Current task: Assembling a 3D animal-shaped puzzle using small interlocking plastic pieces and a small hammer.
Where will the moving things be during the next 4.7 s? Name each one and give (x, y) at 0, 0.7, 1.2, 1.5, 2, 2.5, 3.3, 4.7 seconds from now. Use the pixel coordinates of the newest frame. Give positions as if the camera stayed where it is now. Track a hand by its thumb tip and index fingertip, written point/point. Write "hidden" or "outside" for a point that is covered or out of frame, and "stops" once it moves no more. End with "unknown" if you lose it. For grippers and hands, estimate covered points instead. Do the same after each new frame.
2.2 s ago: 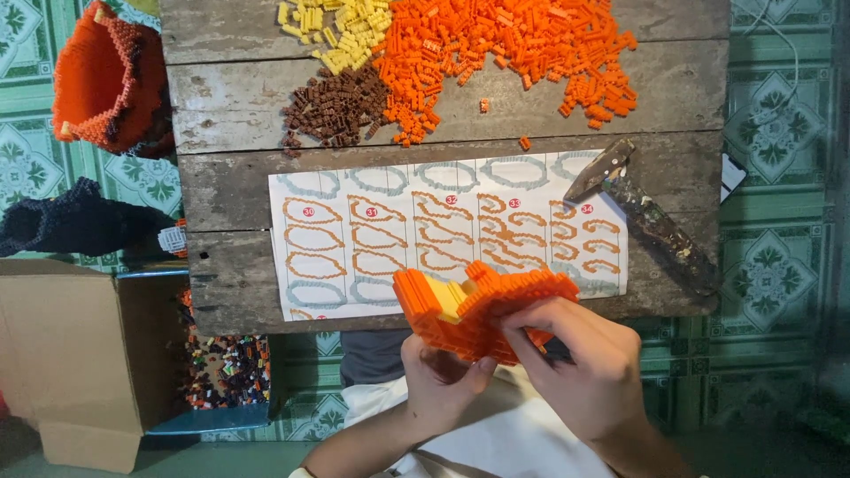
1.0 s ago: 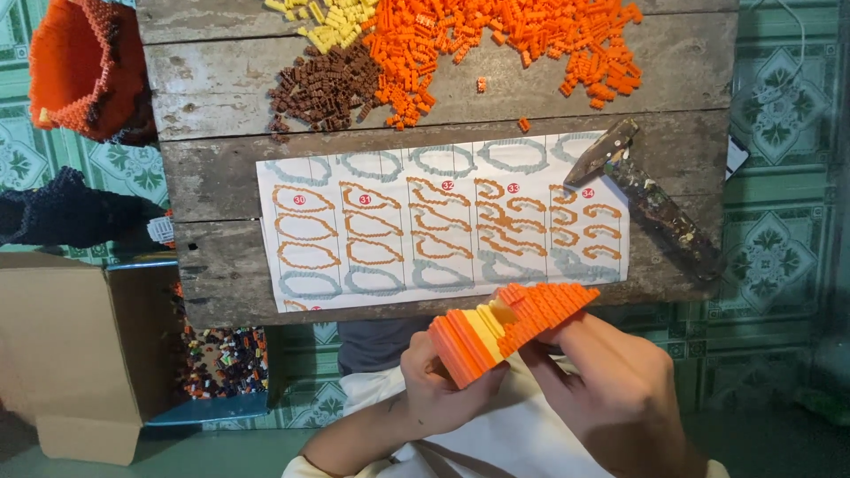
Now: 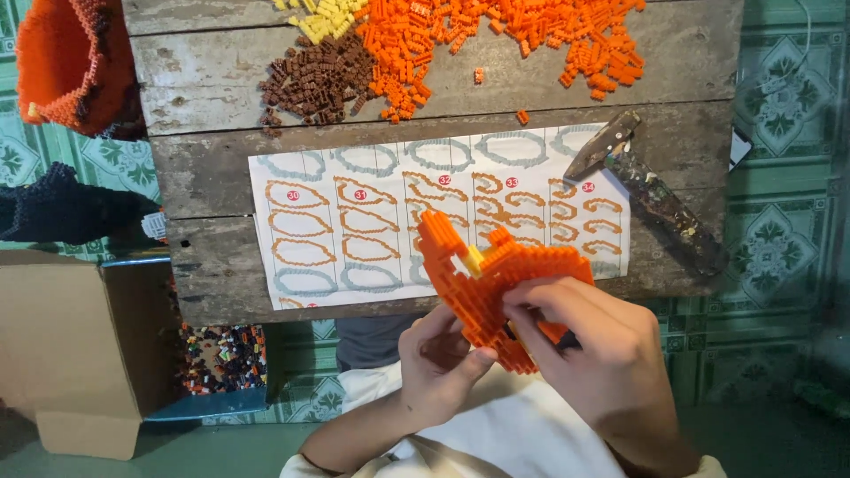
orange and yellow block assembly: (499, 289) (484, 281) (474, 297) (474, 308) (485, 321) (489, 322) (489, 315) (503, 286)
left hand: (491, 352)/(492, 314) (482, 347)/(481, 307) (491, 361)/(478, 320) (497, 372)/(466, 312) (504, 376)/(483, 323) (506, 380)/(489, 332) (501, 379)/(478, 322) (471, 354)/(481, 306)
right hand: (515, 309)/(515, 309) (513, 302)/(506, 299) (501, 307)/(495, 306) (505, 321)/(508, 313) (519, 326)/(511, 319) (526, 332)/(514, 321) (526, 332)/(516, 316) (537, 334)/(522, 321)

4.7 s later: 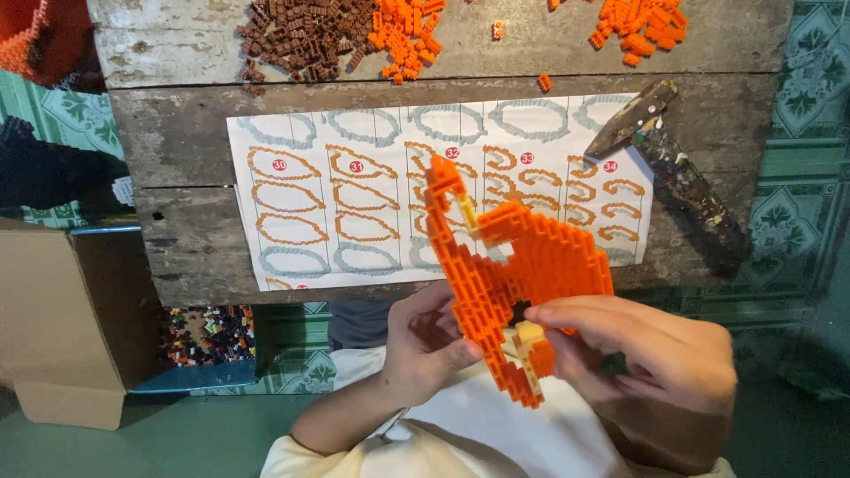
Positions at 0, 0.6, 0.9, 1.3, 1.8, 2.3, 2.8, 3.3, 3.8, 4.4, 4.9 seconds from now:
orange and yellow block assembly: (515, 276) (526, 282) (528, 283) (528, 283) (529, 281) (531, 280) (535, 281) (541, 282) (529, 275) (495, 296) (486, 308)
left hand: (477, 349)/(487, 294) (486, 362)/(492, 300) (485, 371)/(498, 308) (478, 370)/(502, 309) (482, 364)/(500, 307) (484, 367)/(499, 309) (488, 369)/(503, 308) (499, 372)/(506, 317) (499, 346)/(501, 294) (487, 315)/(461, 339) (484, 320)/(466, 333)
right hand: (552, 331)/(537, 318) (531, 340)/(531, 319) (531, 332)/(534, 319) (531, 335)/(535, 323) (521, 329)/(527, 320) (521, 334)/(524, 320) (524, 334)/(534, 321) (533, 339)/(537, 322) (535, 325)/(535, 311) (526, 339)/(547, 276) (527, 346)/(531, 297)

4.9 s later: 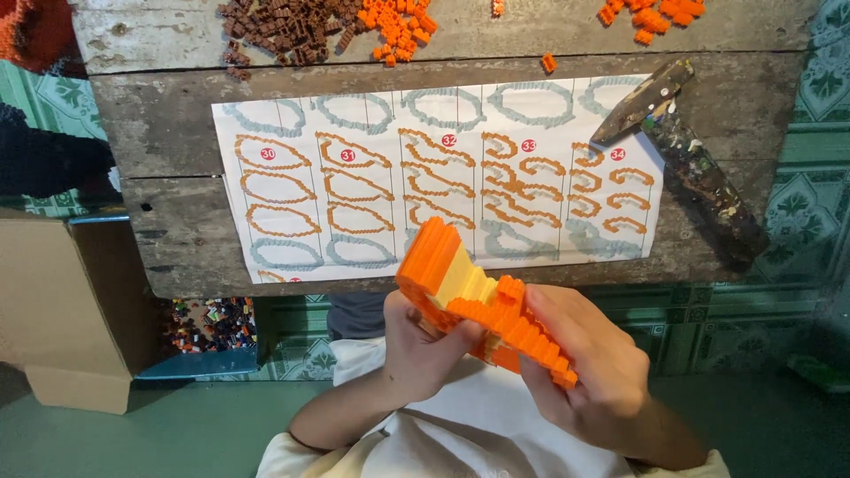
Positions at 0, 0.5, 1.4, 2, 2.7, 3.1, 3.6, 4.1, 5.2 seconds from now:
orange and yellow block assembly: (483, 305) (483, 311) (497, 272) (448, 266) (431, 308) (438, 337) (439, 342) (438, 340) (445, 348)
left hand: (482, 317)/(463, 330) (482, 324)/(468, 318) (479, 307)/(477, 293) (476, 304)/(466, 257) (418, 304)/(456, 265) (426, 362)/(459, 305) (428, 344)/(474, 312) (432, 336)/(477, 308) (448, 337)/(469, 333)
right hand: (526, 345)/(530, 296) (525, 346)/(534, 296) (570, 312)/(554, 231) (534, 347)/(536, 285) (546, 378)/(525, 310) (567, 394)/(542, 328) (550, 390)/(539, 341) (564, 401)/(543, 337) (575, 395)/(548, 333)

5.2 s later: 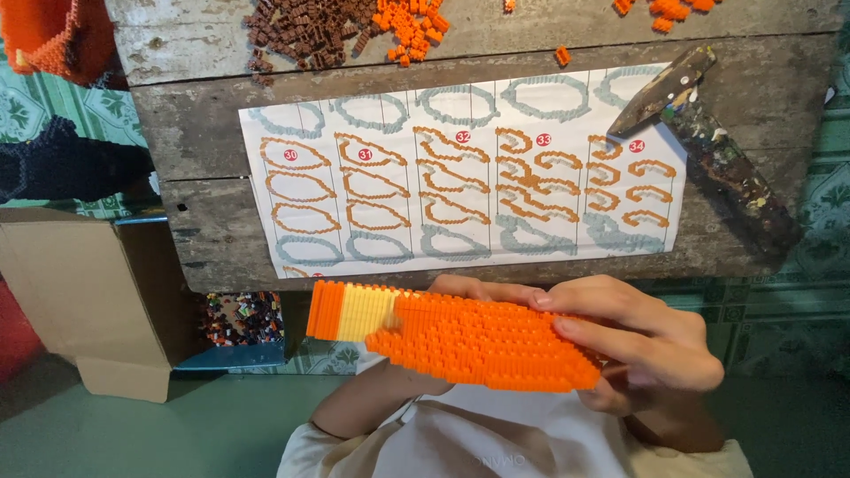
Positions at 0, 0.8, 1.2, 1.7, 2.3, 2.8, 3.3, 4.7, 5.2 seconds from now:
orange and yellow block assembly: (458, 339) (448, 331) (447, 327) (441, 328) (448, 336) (445, 341) (452, 342) (475, 307) (441, 225)
left hand: (462, 329)/(484, 325) (426, 341)/(501, 299) (432, 334)/(502, 298) (438, 326)/(494, 291) (411, 296)/(467, 270) (384, 285)/(452, 279) (481, 352)/(466, 281) (476, 310)/(465, 270) (462, 270)/(447, 245)
right hand: (586, 385)/(560, 324) (565, 387)/(542, 322) (565, 383)/(541, 320) (553, 378)/(536, 321) (547, 417)/(529, 369) (587, 377)/(554, 332) (609, 464)/(533, 349) (529, 340)/(580, 228) (673, 262)/(715, 199)

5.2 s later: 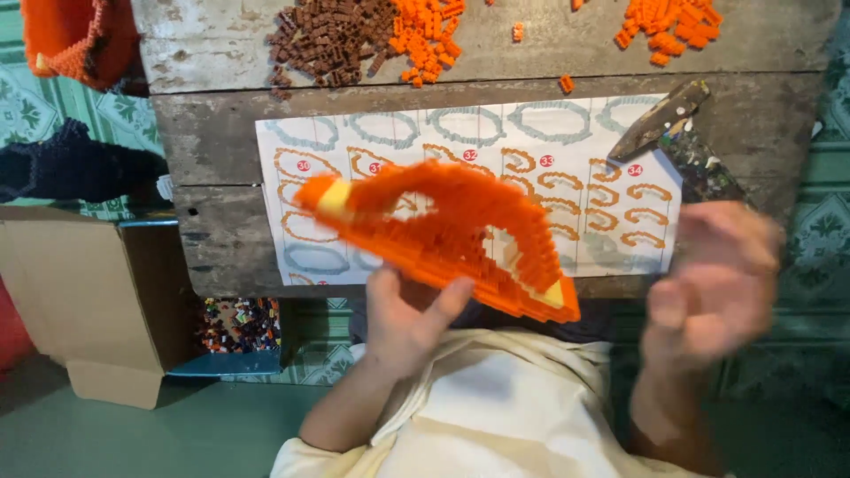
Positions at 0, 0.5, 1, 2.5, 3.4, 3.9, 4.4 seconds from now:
orange and yellow block assembly: (445, 239) (498, 186) (499, 178) (502, 167) stops
small paint-spattered hammer: (691, 159) (687, 167) (577, 253) (544, 268) stops
left hand: (465, 283)/(449, 258) (470, 218)/(476, 199) (466, 214)/(464, 182) (484, 214)/(496, 181) (487, 214)/(471, 185) stops
right hand: (668, 282)/(708, 224) (694, 228)/(729, 190) (611, 281)/(597, 276) (555, 344)/(538, 300) (558, 346)/(552, 309) stops

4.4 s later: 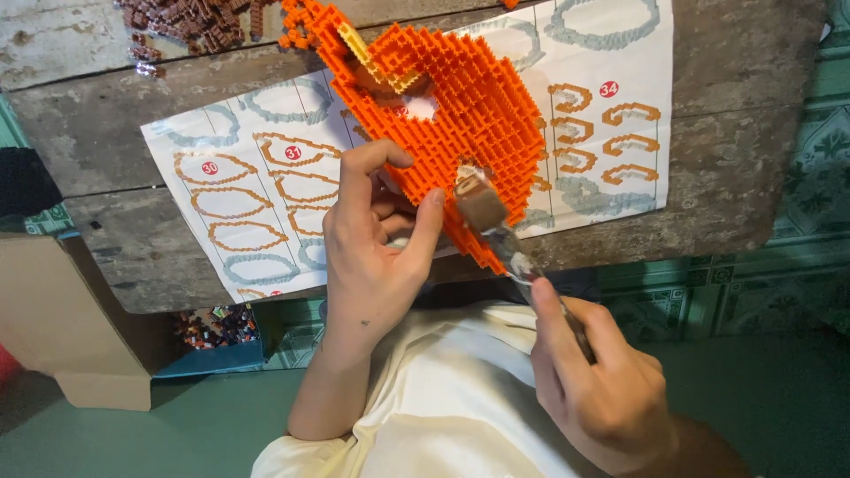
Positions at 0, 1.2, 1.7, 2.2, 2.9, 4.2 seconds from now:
orange and yellow block assembly: (444, 127) (441, 126) (443, 126) (439, 130) (439, 183) (407, 130)
small paint-spattered hammer: (513, 255) (504, 250) (503, 249) (532, 258) (627, 242) (488, 242)
left hand: (435, 192)/(406, 170) (435, 191)/(406, 171) (435, 190)/(406, 171) (434, 191)/(405, 171) (402, 228)/(391, 222) (405, 196)/(402, 193)
right hand: (552, 321)/(541, 284) (539, 317)/(531, 282) (538, 317)/(530, 283) (555, 325)/(568, 290) (609, 307)/(601, 345) (533, 308)/(514, 274)

